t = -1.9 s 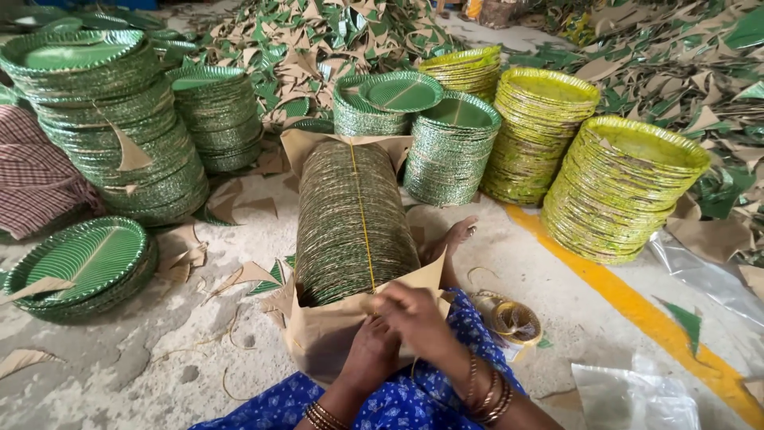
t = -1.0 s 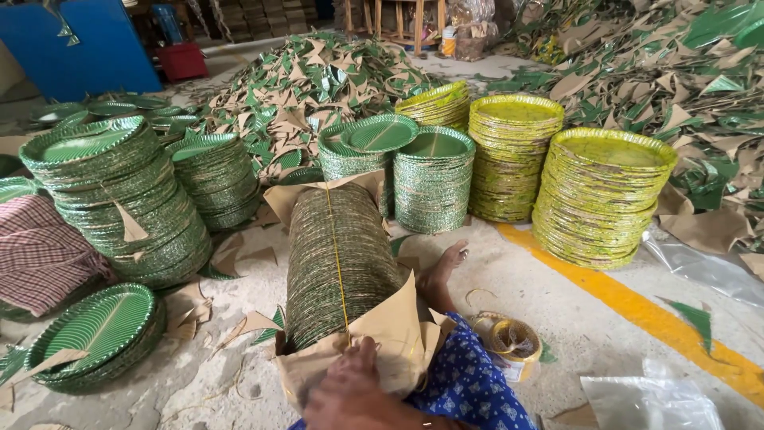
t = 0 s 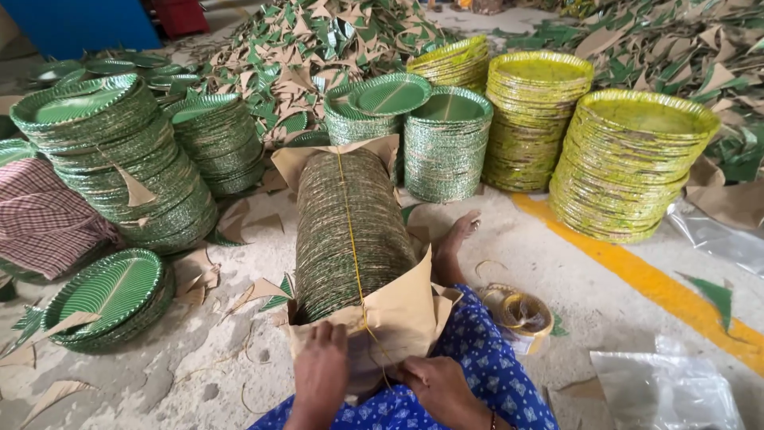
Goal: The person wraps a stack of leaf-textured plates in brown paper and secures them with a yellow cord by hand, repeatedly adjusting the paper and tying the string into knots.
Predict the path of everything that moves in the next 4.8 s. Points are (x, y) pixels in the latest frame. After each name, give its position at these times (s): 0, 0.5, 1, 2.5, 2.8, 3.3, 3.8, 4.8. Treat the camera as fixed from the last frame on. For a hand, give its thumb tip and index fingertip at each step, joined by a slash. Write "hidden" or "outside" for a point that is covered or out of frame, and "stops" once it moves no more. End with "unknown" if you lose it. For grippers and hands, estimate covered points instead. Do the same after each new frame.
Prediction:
left hand: (337, 347)/(339, 332) (366, 340)/(371, 335) (361, 334)/(359, 331) (325, 334)/(327, 330) (326, 333)/(325, 329) (330, 330)/(326, 321) (359, 342)/(368, 339) (344, 355)/(343, 349)
right hand: (396, 374)/(401, 373) (386, 347)/(384, 345) (368, 310)/(373, 308) (458, 315)/(457, 338) (450, 329)/(448, 350) (431, 370)/(431, 386) unknown

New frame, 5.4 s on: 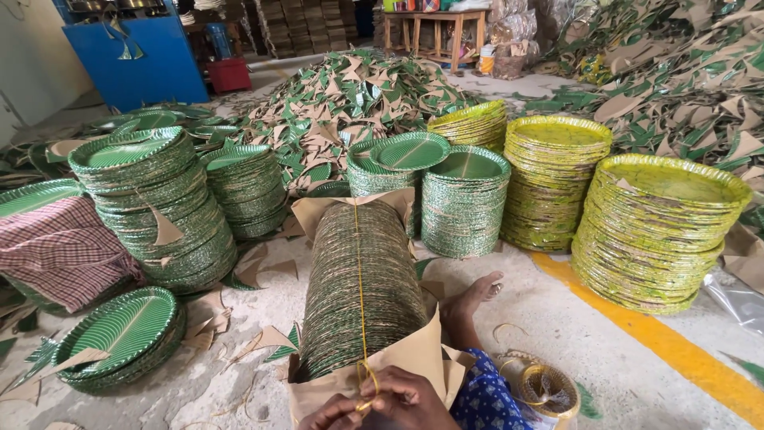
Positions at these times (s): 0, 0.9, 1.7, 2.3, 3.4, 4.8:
yellow cord: (365, 373) (374, 394) (394, 381) (400, 380) (372, 379) (366, 389)
left hand: (356, 415)/(363, 407) outside outside outside (334, 403)/(345, 404) (354, 418)/(353, 410)
right hand: (375, 400)/(368, 393) (456, 341)/(452, 345) (405, 291)/(399, 294) (393, 286)/(389, 290) (361, 415)/(357, 416) (381, 382)/(376, 386)

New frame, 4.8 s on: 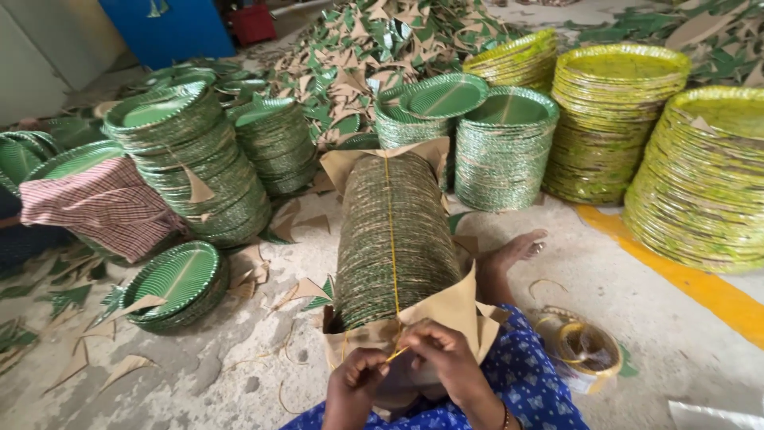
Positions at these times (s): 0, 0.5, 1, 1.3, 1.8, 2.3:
left hand: (386, 369)/(385, 361) (338, 359)/(342, 356) (363, 348)/(369, 347) (354, 292)/(350, 309) (359, 297)/(351, 311) (336, 358)/(346, 364)
right hand: (412, 339)/(407, 342) (477, 294)/(469, 300) (477, 297)/(463, 299) (452, 372)/(440, 371) (424, 382)/(414, 380) outside

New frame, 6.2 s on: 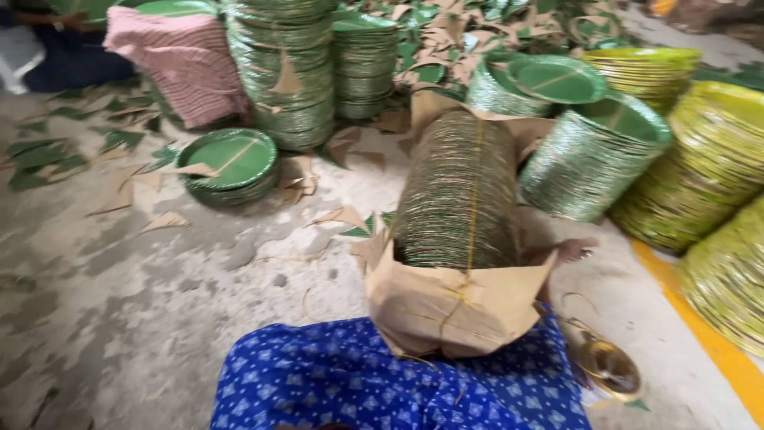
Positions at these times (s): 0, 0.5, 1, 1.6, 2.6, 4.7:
bundle of green plates with brown paper ends: (460, 221) (460, 221) (439, 225) (412, 223) (439, 217) (449, 218)
yellow cord: (462, 296) (462, 296) (462, 296) (462, 296) (483, 235) (495, 263)

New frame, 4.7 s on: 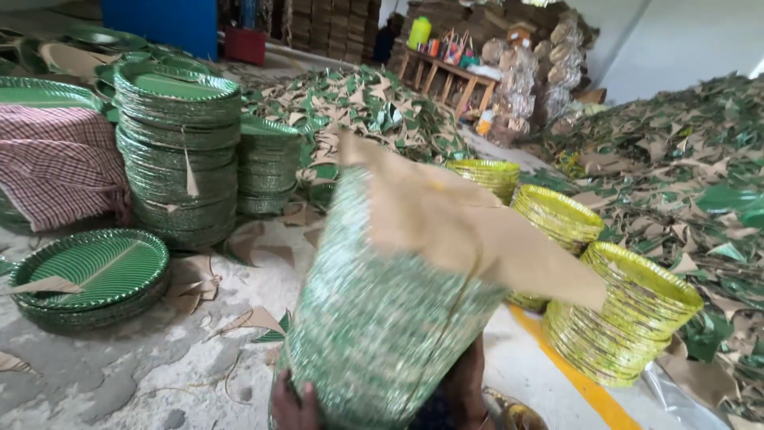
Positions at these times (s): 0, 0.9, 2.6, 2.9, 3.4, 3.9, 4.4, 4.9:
bundle of green plates with brown paper ends: (394, 293) (349, 293) (406, 300) stops
yellow cord: (442, 334) (355, 268) (458, 299) stops
yellow cord: hidden hidden (490, 161) (366, 188) (327, 289) (274, 424) outside outside
left hand: (312, 389)/(285, 375) outside/(273, 404) (222, 122)/(212, 110) (255, 153)/(252, 162) (153, 360)/(144, 360) outside outside outside
right hand: (474, 330)/(455, 313) (534, 374)/(504, 357) (622, 199)/(611, 195) (494, 197)/(491, 201) (446, 352)/(441, 348) outside outside outside

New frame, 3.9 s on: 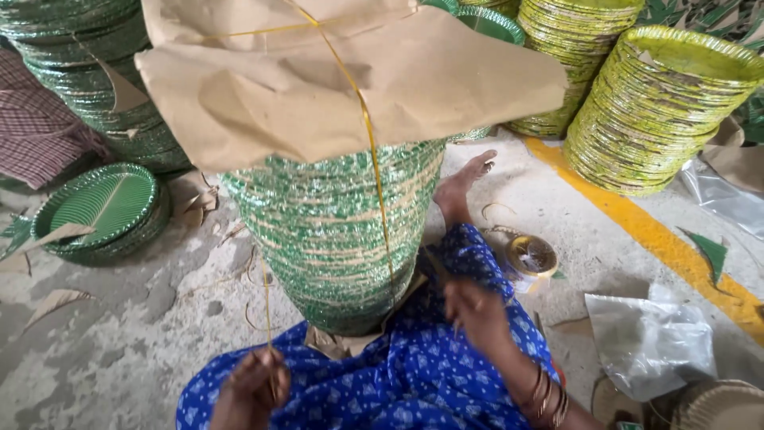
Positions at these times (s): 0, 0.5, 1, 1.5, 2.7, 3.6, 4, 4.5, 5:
yellow cord: (267, 317) (293, 347) (374, 353) (392, 361) (395, 365) (337, 353) (352, 343) (369, 331) (365, 328)
orange-handled scissors: (549, 352) (549, 352) (549, 352) (543, 360) outside (560, 368) (566, 378) (575, 391) (575, 391)
left hand: (266, 357)/(275, 359) (309, 396)/(317, 392) (384, 372)/(392, 380) (383, 367)/(391, 372) (390, 366)/(397, 376) (339, 366)/(344, 360) (180, 405)/(195, 399) (348, 357)/(351, 336) (345, 323)/(349, 323)
right hand: (451, 292)/(443, 294) (459, 323)/(452, 326) (406, 415)/(408, 410) (547, 360)/(553, 368) outside (544, 382)/(547, 398) (537, 348)/(537, 350) (392, 290)/(391, 286) (388, 303)/(390, 299)

